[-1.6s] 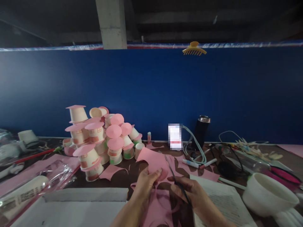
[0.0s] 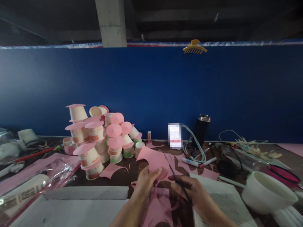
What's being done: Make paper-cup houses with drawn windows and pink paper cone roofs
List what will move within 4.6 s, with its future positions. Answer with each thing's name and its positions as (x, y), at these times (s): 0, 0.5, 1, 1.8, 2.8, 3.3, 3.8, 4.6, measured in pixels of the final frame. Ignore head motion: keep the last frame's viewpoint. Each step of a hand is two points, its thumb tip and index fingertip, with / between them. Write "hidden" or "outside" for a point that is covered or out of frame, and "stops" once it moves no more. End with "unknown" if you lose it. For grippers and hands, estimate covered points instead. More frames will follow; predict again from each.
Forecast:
left hand: (163, 166)/(161, 168) (161, 165)/(160, 168) (159, 164)/(157, 170) (158, 163)/(155, 166) (158, 166)/(154, 169) (157, 164)/(153, 166) (158, 164)/(156, 163) (159, 164)/(157, 163)

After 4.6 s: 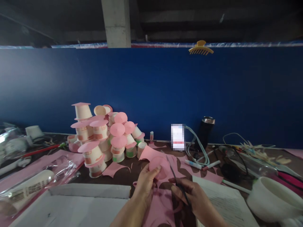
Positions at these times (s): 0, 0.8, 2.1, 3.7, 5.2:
black-handled scissors: (177, 183) (177, 183) (184, 176) hidden hidden
left hand: (162, 165)/(159, 164) (162, 165)/(159, 165) (156, 165)/(153, 167) (157, 162)/(154, 169) (158, 165)/(156, 172)
right hand: (171, 186)/(166, 182) (171, 186)/(167, 182) (184, 181)/(191, 185) unknown

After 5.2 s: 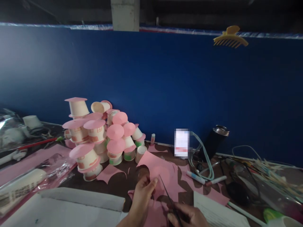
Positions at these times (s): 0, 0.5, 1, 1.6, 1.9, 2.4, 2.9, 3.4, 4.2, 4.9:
black-handled scissors: hidden (172, 206) (180, 203) (177, 214) (177, 212) (188, 205) (194, 202) (188, 199) (192, 203) (200, 225)
pink paper circle: (160, 178) (160, 179) (155, 174) (174, 195) (175, 193) (170, 188) (172, 189) (171, 206) (172, 208) (169, 207)
left hand: (157, 177)/(154, 183) (156, 177)/(153, 183) (152, 173)/(149, 177) (169, 193)/(168, 193) (170, 191)/(166, 195) (167, 187)/(165, 188) (168, 190)/(165, 190) (163, 205)/(161, 181) (168, 203)/(170, 211) (170, 202)/(170, 209)

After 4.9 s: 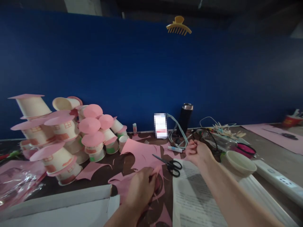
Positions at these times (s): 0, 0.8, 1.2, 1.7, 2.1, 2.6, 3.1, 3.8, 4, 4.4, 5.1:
pink paper circle: (154, 177) (155, 178) (155, 175) (156, 175) (157, 173) (157, 174) (157, 174) (157, 174) (157, 174) (157, 174) (160, 172)
white and blue glue stick: (175, 149) (175, 149) (174, 146) (167, 161) (169, 157) (158, 164) (157, 164) (157, 164) (158, 165) (157, 164) (173, 159)
left hand: (154, 173)/(155, 178) (154, 174)/(154, 182) (153, 173)/(154, 180) (154, 174)/(154, 182) (159, 172)/(155, 161) (157, 164)/(158, 165) (156, 163)/(157, 165) (157, 162)/(158, 166) (157, 163)/(158, 166) (157, 162)/(157, 164) (160, 181)/(164, 170)
right hand: (183, 137)/(183, 137) (181, 151)/(179, 152) (175, 148)/(175, 146) (170, 165)/(168, 158) (172, 162)/(170, 157) (164, 176)/(164, 160) (166, 171)/(165, 168) (163, 172)/(164, 168) (163, 171)/(163, 173) (163, 173)/(162, 162) (178, 157)/(176, 159)

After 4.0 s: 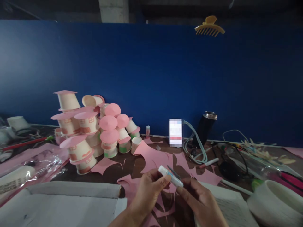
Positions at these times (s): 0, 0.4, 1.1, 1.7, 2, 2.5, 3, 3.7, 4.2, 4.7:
pink paper circle: (169, 187) (169, 187) (173, 185) (173, 189) (173, 189) (168, 180) (167, 177) (163, 177) (163, 178) (163, 180)
white and blue glue stick: (171, 177) (170, 175) (191, 174) (193, 174) (194, 174) (189, 176) (185, 177) (178, 185) (171, 187) (167, 190)
left hand: (172, 175)/(171, 178) (171, 174)/(170, 176) (172, 195)/(177, 184) (170, 201)/(172, 196) (171, 194)/(172, 189) (163, 176)/(168, 179) (163, 171)/(163, 174) (164, 180)/(158, 181) (163, 182)/(159, 184) (164, 182)/(158, 184)
right hand: (177, 186)/(177, 187) (177, 189)/(175, 175) (196, 174)/(193, 175) (199, 172)/(195, 175) (201, 172)/(196, 174) (191, 173)/(188, 173) (186, 176)/(184, 174) (180, 185)/(178, 181) (173, 189)/(170, 182) (168, 193)/(163, 183)

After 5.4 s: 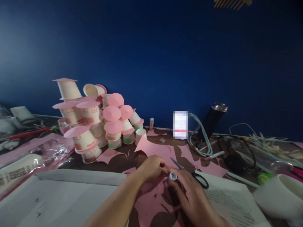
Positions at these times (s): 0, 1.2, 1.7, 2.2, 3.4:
right hand: (173, 181)/(167, 171) (180, 176)/(177, 166) (175, 176)/(171, 167) (178, 175)/(176, 165) (177, 175)/(174, 164)

